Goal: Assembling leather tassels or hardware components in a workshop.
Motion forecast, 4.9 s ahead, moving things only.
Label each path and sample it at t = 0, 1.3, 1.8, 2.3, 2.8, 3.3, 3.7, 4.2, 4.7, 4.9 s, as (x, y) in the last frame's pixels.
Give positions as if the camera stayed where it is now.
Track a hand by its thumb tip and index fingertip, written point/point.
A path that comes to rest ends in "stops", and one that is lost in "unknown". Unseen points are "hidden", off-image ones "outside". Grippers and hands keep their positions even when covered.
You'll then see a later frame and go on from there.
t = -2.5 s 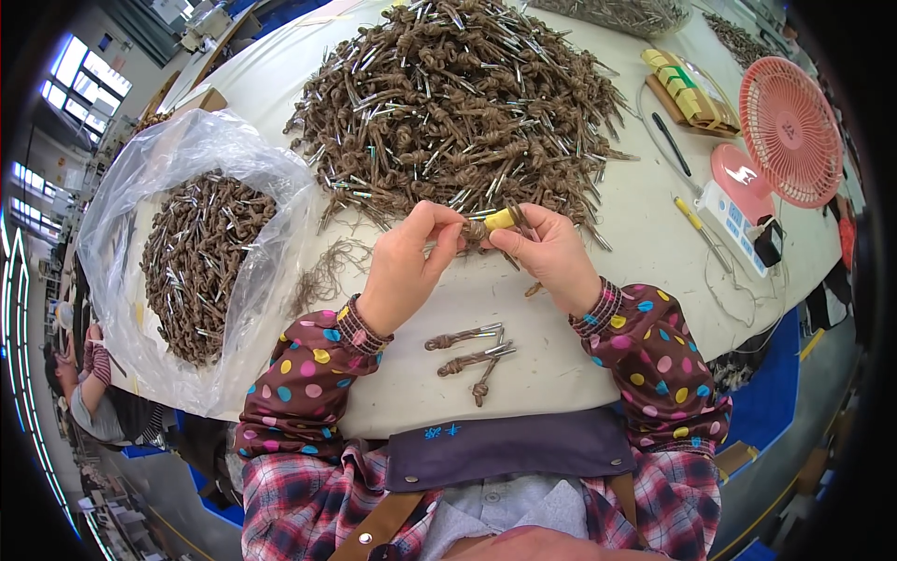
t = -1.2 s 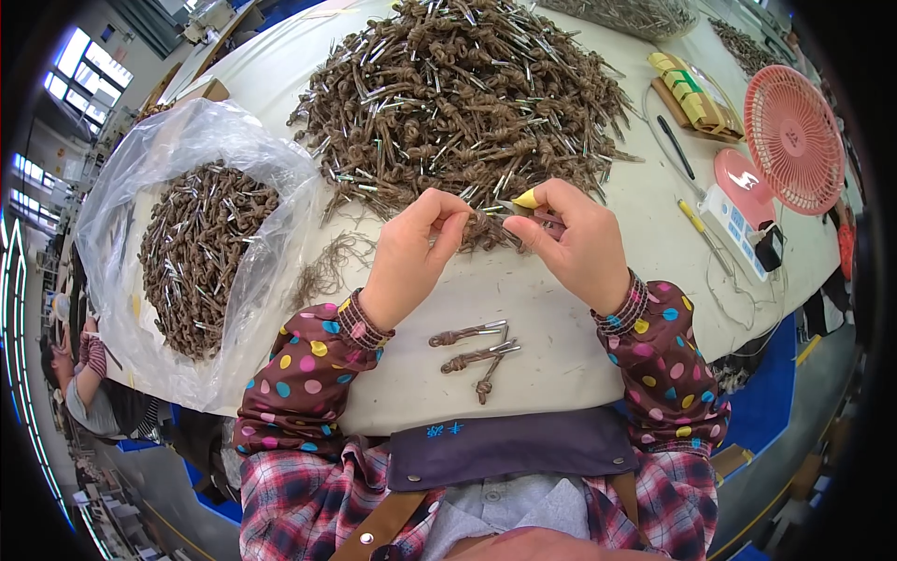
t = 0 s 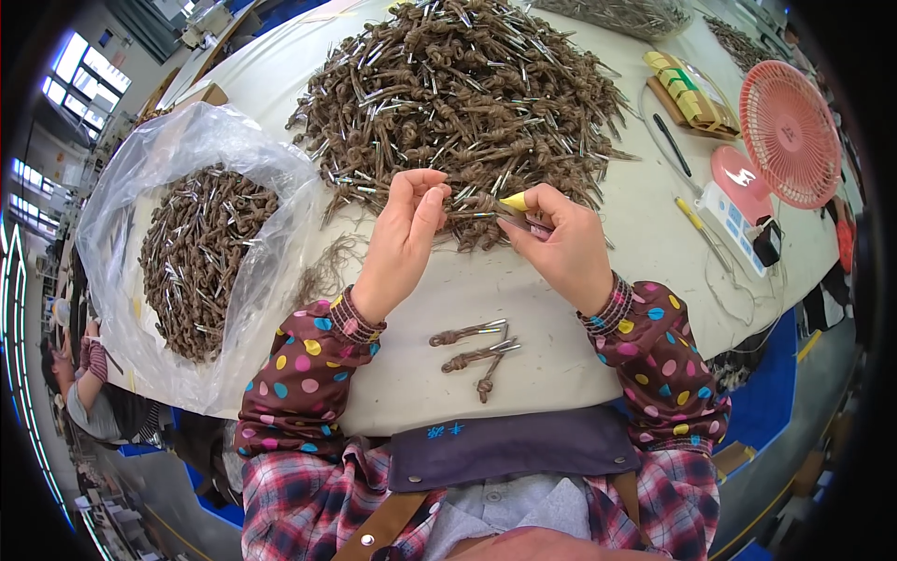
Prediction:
metal thread snips: (521, 219) (510, 218) (492, 224) (491, 225) (521, 225) (521, 224) (519, 231) (514, 236) stops
brown knotted cord tassel with metal tips: (460, 215) (472, 224) (478, 228) (480, 230) (484, 232) (486, 211) (478, 227) (485, 248) (485, 254) (482, 258)
left hand: (442, 194)/(448, 188) (466, 233)/(468, 211) (465, 235)/(473, 214) (468, 234)/(474, 215) (474, 236)/(469, 209) (464, 223)/(457, 200) (455, 212)/(454, 207) (459, 227)/(457, 220) (465, 236)/(465, 226) (465, 242)/(468, 232)
right hand: (504, 225)/(514, 208) (509, 232)/(532, 214) (520, 235)/(526, 235) (522, 239)/(526, 241) (496, 240)/(515, 197) (494, 230)/(509, 215) (494, 237)/(496, 239) (491, 239)/(507, 229) (490, 238)/(520, 229) (489, 241)/(518, 229)

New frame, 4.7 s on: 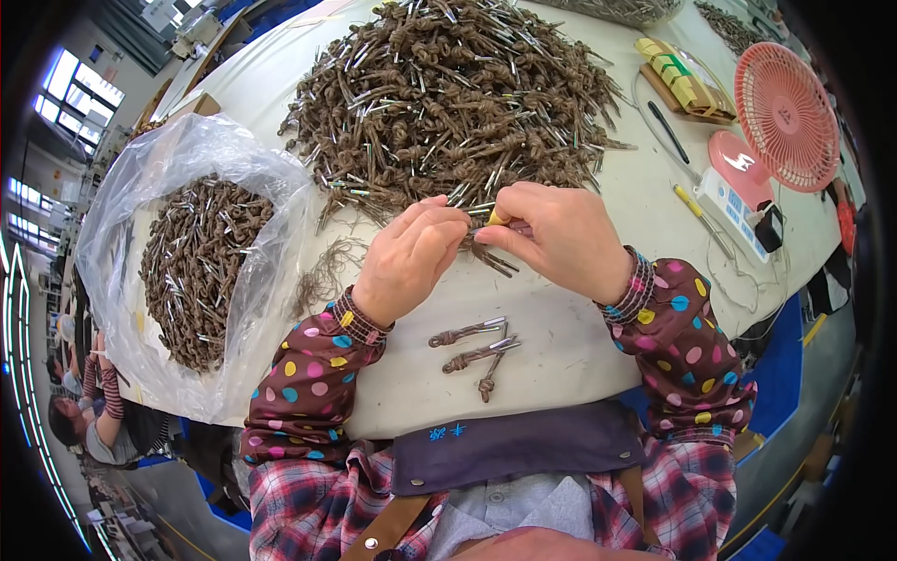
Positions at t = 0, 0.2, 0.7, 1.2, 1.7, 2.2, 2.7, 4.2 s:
metal thread snips: (510, 229) (505, 227) (492, 247) (508, 228) (522, 210) (506, 217) (513, 239) (524, 199)
brown knotted cord tassel with metal tips: (481, 251) (477, 255) (458, 234) (471, 229) (470, 231) (466, 252) (459, 239) (473, 223)
left hand: (459, 234)/(459, 224) (460, 240)/(462, 230) (435, 209)/(430, 200) (452, 235)/(469, 207) (461, 240)/(459, 234) (461, 241)/(466, 241) (453, 232)/(454, 228) (481, 260)/(445, 159)
right hand: (484, 235)/(515, 225) (484, 237)/(513, 224) (483, 252)/(488, 236) (510, 235)/(515, 217) (502, 227)/(508, 214) (487, 223)/(494, 181) (482, 246)/(508, 238) (511, 203)/(517, 173)

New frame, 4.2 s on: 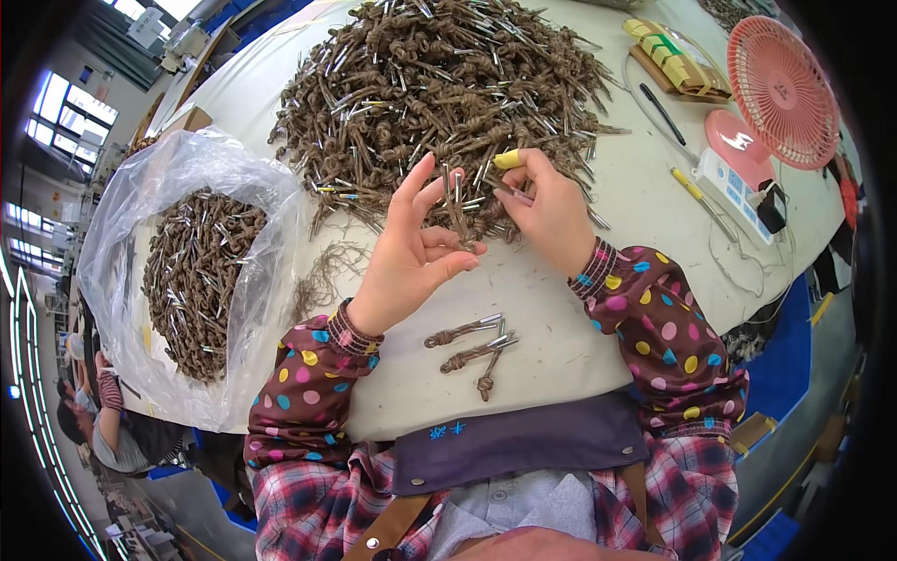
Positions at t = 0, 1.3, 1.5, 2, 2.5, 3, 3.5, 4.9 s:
metal thread snips: (513, 192) (505, 208) (504, 210) (517, 203) (513, 208) (507, 221) (519, 196) (516, 202)
brown knotted cord tassel with metal tips: (460, 220) (476, 229) (478, 232) (492, 207) (479, 224) (465, 209) (466, 207) (472, 213)
left hand: (471, 257)/(428, 158) (463, 252)/(471, 235) (457, 249)/(458, 229) (432, 217)/(425, 209) (475, 255)/(469, 218) (458, 233)/(461, 212) (449, 229)/(460, 212) (450, 236)/(461, 216)
right hand: (501, 197)/(505, 166) (476, 221)/(474, 195) (479, 224)/(477, 201) (494, 212)/(492, 183) (482, 212)/(496, 190) (482, 227)/(481, 195) (495, 213)/(491, 185) (493, 216)/(491, 181)

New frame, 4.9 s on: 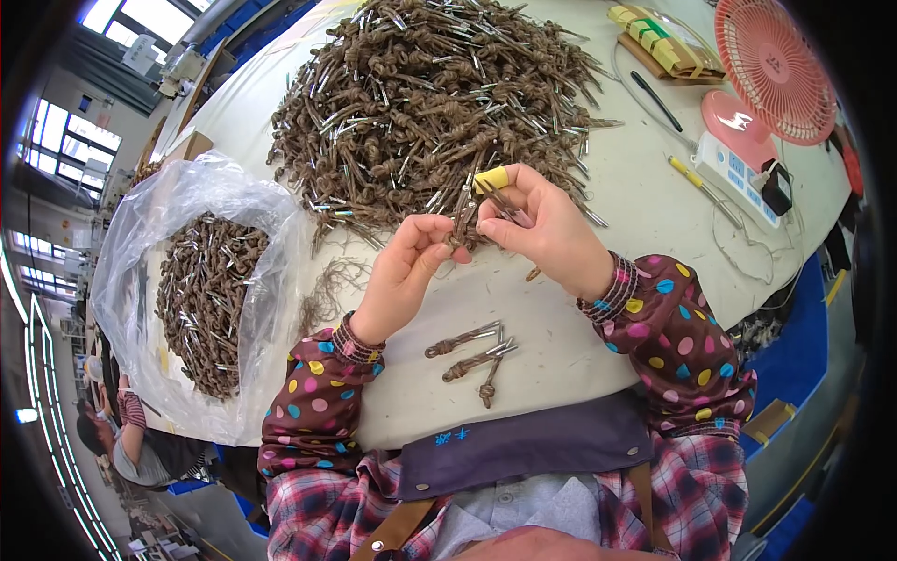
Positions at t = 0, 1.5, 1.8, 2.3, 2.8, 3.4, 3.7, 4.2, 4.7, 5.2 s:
metal thread snips: (506, 208) (496, 230) (497, 222) (524, 187) (544, 167) (507, 221) (506, 231) (505, 236) (493, 244) (493, 248)
brown knotted cord tassel with metal tips: (464, 222) (462, 221) (462, 225) (478, 236) (450, 212) (487, 242) (487, 250) (484, 256) (464, 269) (450, 249)
left hand: (444, 247)/(454, 225) (453, 246)/(453, 223) (439, 240)/(438, 223) (455, 254)/(449, 243) (446, 242)/(425, 238) (468, 268)/(456, 208) (473, 282)/(470, 205) (466, 262)/(468, 252) (450, 260)/(453, 260) (441, 244)/(438, 241)
right hand: (483, 224)/(480, 188) (476, 236)/(482, 186) (468, 237)/(473, 210) (493, 201)/(497, 193) (508, 181)/(513, 158) (488, 233)/(490, 207) (489, 246)/(485, 216) (485, 247)/(487, 222) (471, 255)/(464, 228) (469, 256)/(500, 242)

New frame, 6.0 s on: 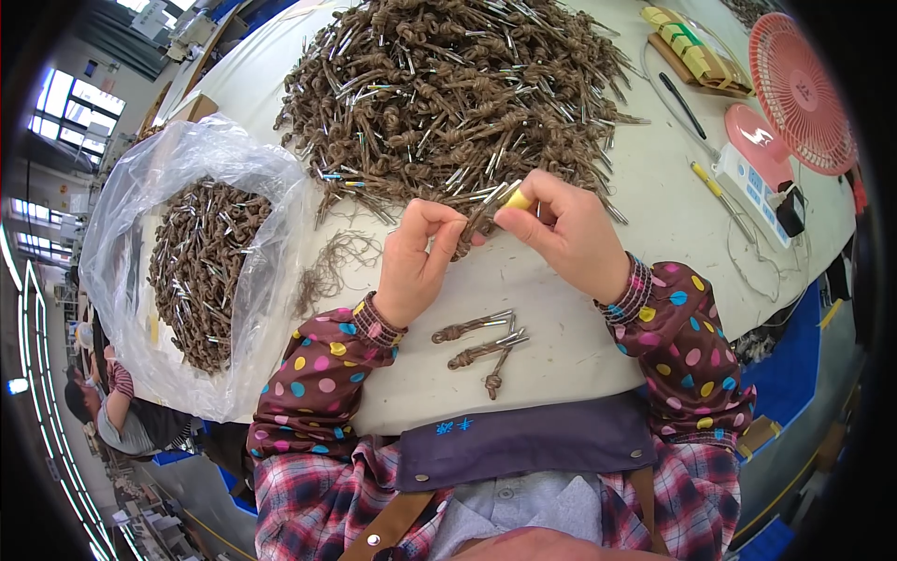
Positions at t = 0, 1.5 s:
brown knotted cord tassel with metal tips: (474, 224) (466, 332)
right hand: (493, 227)/(519, 217) (492, 229)/(494, 202)

